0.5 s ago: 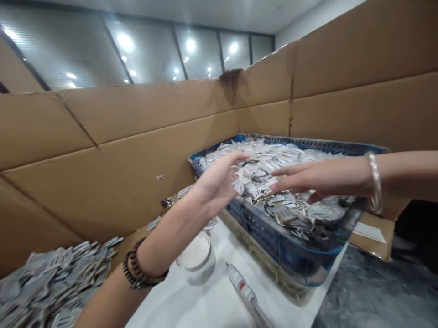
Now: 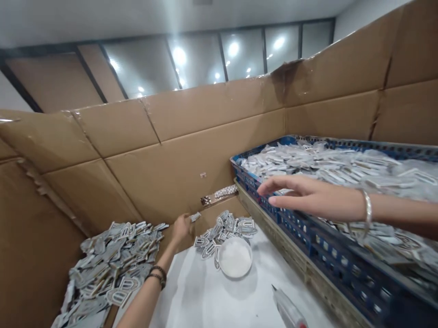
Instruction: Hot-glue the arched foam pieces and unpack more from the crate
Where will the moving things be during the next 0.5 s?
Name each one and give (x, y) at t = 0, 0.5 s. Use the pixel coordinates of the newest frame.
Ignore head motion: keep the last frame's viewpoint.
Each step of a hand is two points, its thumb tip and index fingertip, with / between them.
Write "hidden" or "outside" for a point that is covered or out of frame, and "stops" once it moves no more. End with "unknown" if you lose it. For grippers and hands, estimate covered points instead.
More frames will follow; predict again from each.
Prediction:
right hand: (269, 199)/(259, 195) (289, 146)/(284, 151)

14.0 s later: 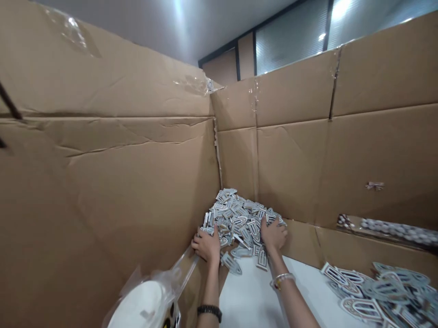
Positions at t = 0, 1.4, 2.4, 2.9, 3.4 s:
large heap of grey arched foam pieces: (237, 226) (241, 237) (242, 245) (243, 251) (245, 253)
left hand: (214, 225)/(198, 229) (233, 212)/(227, 207) (237, 212)/(232, 206) (240, 213)/(234, 207) (246, 210)/(240, 200)
right hand: (266, 218)/(277, 217) (249, 209)/(252, 207) (244, 211)/(248, 204) (242, 213)/(247, 209) (248, 205)/(245, 205)

